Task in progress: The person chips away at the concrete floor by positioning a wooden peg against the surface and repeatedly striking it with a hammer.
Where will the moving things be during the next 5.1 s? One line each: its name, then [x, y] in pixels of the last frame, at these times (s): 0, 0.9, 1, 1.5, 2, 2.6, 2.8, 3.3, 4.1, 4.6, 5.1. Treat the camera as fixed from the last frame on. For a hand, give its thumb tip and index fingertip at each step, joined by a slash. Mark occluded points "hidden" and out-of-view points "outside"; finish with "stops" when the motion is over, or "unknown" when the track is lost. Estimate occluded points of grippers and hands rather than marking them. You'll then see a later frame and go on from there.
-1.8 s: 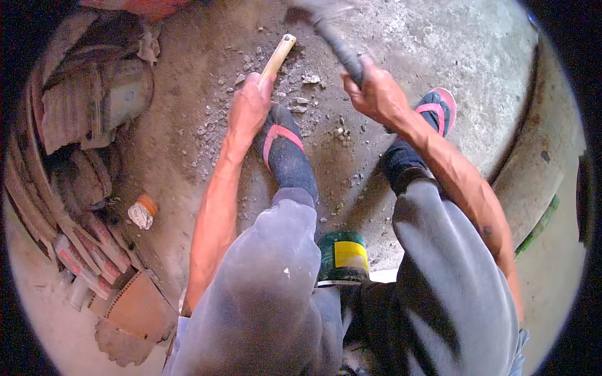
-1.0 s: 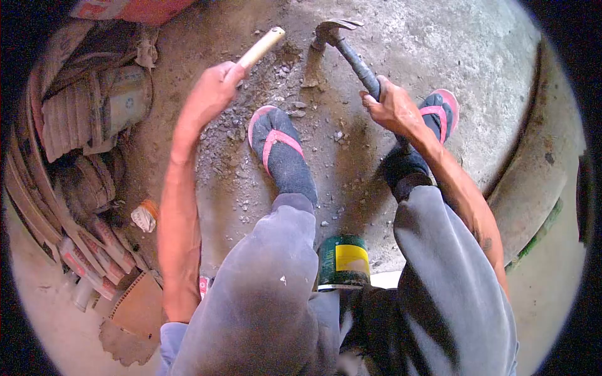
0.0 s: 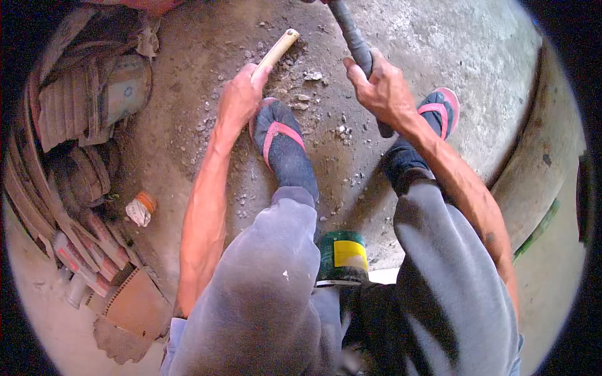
wooden peg with a nail: [271, 58] [261, 78] [266, 80] [276, 71] [279, 68] [279, 68] [279, 65] [273, 62] [272, 69] [273, 69] [275, 73]
claw hammer with dark handle: [357, 45] [363, 70] [365, 69] [365, 70] [351, 34] [344, 59] [364, 65] [369, 66] [373, 39] [344, 56] [344, 51]
left hand: [267, 69]/[258, 74] [256, 86]/[272, 97] [261, 87]/[282, 96] [275, 81]/[287, 88] [280, 81]/[274, 89] [279, 81]/[271, 91] [278, 76]/[261, 81] [266, 79]/[264, 89] [268, 81]/[266, 81] [269, 85]/[271, 89] [268, 84]/[269, 89]
right hand: [346, 65]/[361, 65] [360, 89]/[372, 94] [359, 89]/[371, 94] [360, 88]/[371, 93] [341, 60]/[358, 58] [344, 77]/[359, 71] [361, 84]/[377, 83] [365, 84]/[381, 92] [363, 63]/[378, 62] [347, 72]/[363, 67] [347, 67]/[361, 61]

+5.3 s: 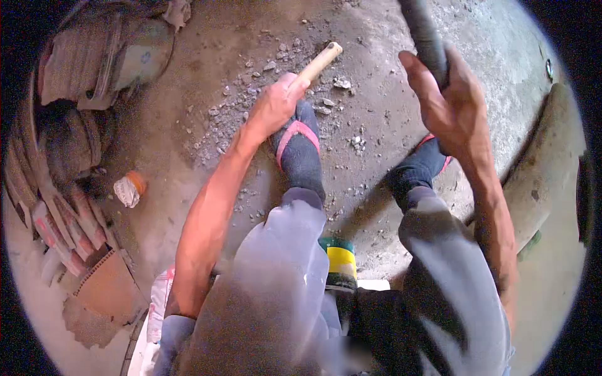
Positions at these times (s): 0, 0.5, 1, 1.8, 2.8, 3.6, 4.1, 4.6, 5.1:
wooden peg with a nail: [312, 70] [315, 71] [316, 72] [299, 31] [207, 121] [124, 362] [265, 209] [173, 197] [181, 277]
claw hammer with dark handle: [428, 47] [433, 49] [410, 71] [404, 90] [479, 142] hidden hidden hidden hidden
left hand: [304, 84]/[297, 90] [307, 88]/[298, 87] [309, 87]/[299, 86] [295, 40]/[277, 46] [200, 158]/[195, 141] outside/[124, 364] outside/[136, 374] [112, 280]/[97, 253] [102, 340]/[88, 313]
right hand: [405, 60]/[421, 63] [403, 72]/[421, 75] [395, 94]/[412, 92] [402, 114]/[414, 120] [490, 118]/[489, 117] unknown

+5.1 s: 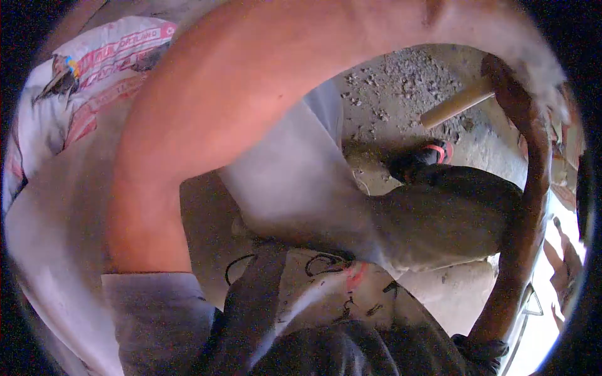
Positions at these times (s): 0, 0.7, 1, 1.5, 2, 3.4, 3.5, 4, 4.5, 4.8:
wooden peg with a nail: [466, 99] [392, 64] [362, 55] [345, 29] hidden hidden [391, 45] [433, 58] [461, 71] [474, 77]
left hand: [535, 75]/[525, 51] [364, 13]/[355, 7] [325, 25]/[320, 13] unknown
right hand: [508, 79]/[508, 64] [367, 3]/outside [349, 18]/[333, 6] outside [450, 43]/[449, 32] [493, 79]/[494, 75] [502, 106]/[502, 102] unknown

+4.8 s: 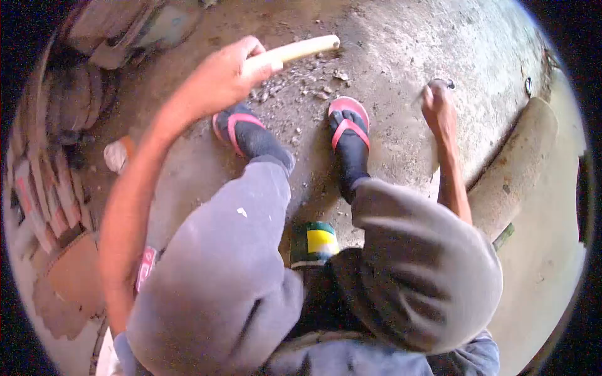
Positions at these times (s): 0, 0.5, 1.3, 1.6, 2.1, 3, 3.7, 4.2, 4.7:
wooden peg with a nail: [286, 54] [309, 45] [312, 47] [312, 50] [316, 52] [309, 51] [312, 51] [319, 47] [314, 53]
claw hammer with dark handle: [448, 86] [442, 119] [416, 92] [384, 75] [378, 65] [380, 85] [389, 68] [371, 64] [382, 97]
left hand: [273, 66]/[259, 65] [298, 50]/[296, 62] [301, 54]/[295, 65] [301, 57]/[293, 62] [306, 61]/[297, 59] [302, 56]/[287, 59] [305, 61]/[292, 62] [315, 51]/[299, 56] [305, 58]/[301, 66]
right hand: [423, 84]/[427, 94] [436, 122]/[441, 125] [406, 93]/[406, 103] [382, 78]/[391, 91] [373, 71]/[381, 79] [374, 82]/[379, 97] [383, 72]/[389, 82] [373, 64]/[382, 76] [379, 91]/[379, 101]

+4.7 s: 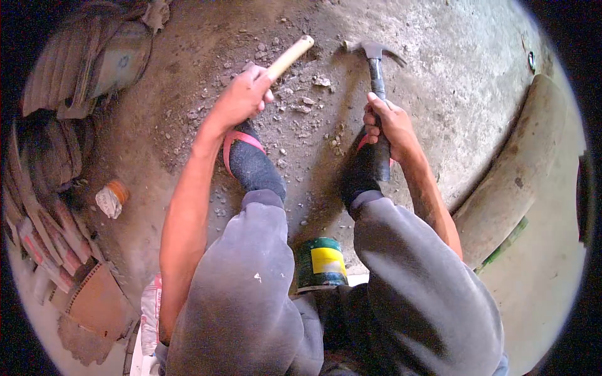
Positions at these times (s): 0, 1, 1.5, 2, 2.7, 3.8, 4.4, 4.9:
claw hammer with dark handle: [378, 96] [366, 85] [362, 75] [369, 65] [387, 61] [411, 48] [363, 69] [393, 55]
left hand: [271, 73]/[271, 81] [279, 73]/[260, 65] [280, 78]/[263, 70] [282, 79]/[265, 72] [284, 75]/[266, 69] [279, 73]/[261, 68] [282, 72]/[264, 64] [282, 80]/[265, 74]
right hand: [372, 97]/[372, 110] [358, 100]/[370, 106] [360, 87]/[371, 88] [354, 85]/[367, 86] [371, 73]/[385, 85] [381, 53]/[390, 67] [361, 82]/[372, 84] [369, 64]/[383, 75]

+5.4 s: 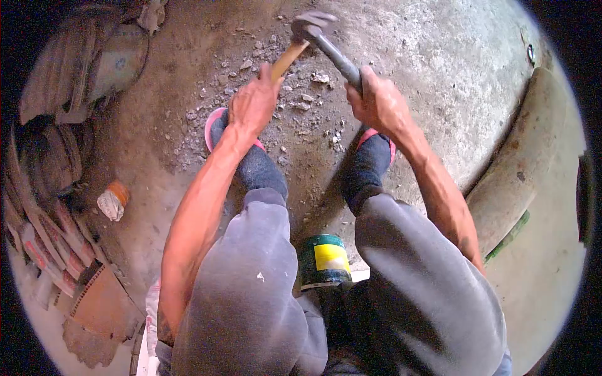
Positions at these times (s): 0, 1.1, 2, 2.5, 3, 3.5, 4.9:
wooden peg with a nail: [282, 65] [275, 59] [269, 59] [268, 68] [299, 49] [301, 50] [305, 47]
claw hammer with dark handle: [348, 70] [385, 61] [383, 48] [352, 62] [427, 55] [406, 55] [521, 66]
left hand: [281, 81]/[265, 75] [270, 77]/[254, 71] [268, 75]/[252, 71] [267, 80]/[250, 78] [295, 64]/[277, 60] [287, 73]/[276, 62] [287, 64]/[280, 54]
right hand: [353, 85]/[366, 84] [364, 78]/[380, 84] [364, 54]/[379, 69] [348, 80]/[362, 85] [402, 77]/[410, 87] [388, 74]/[399, 79] [472, 48]/[458, 52]

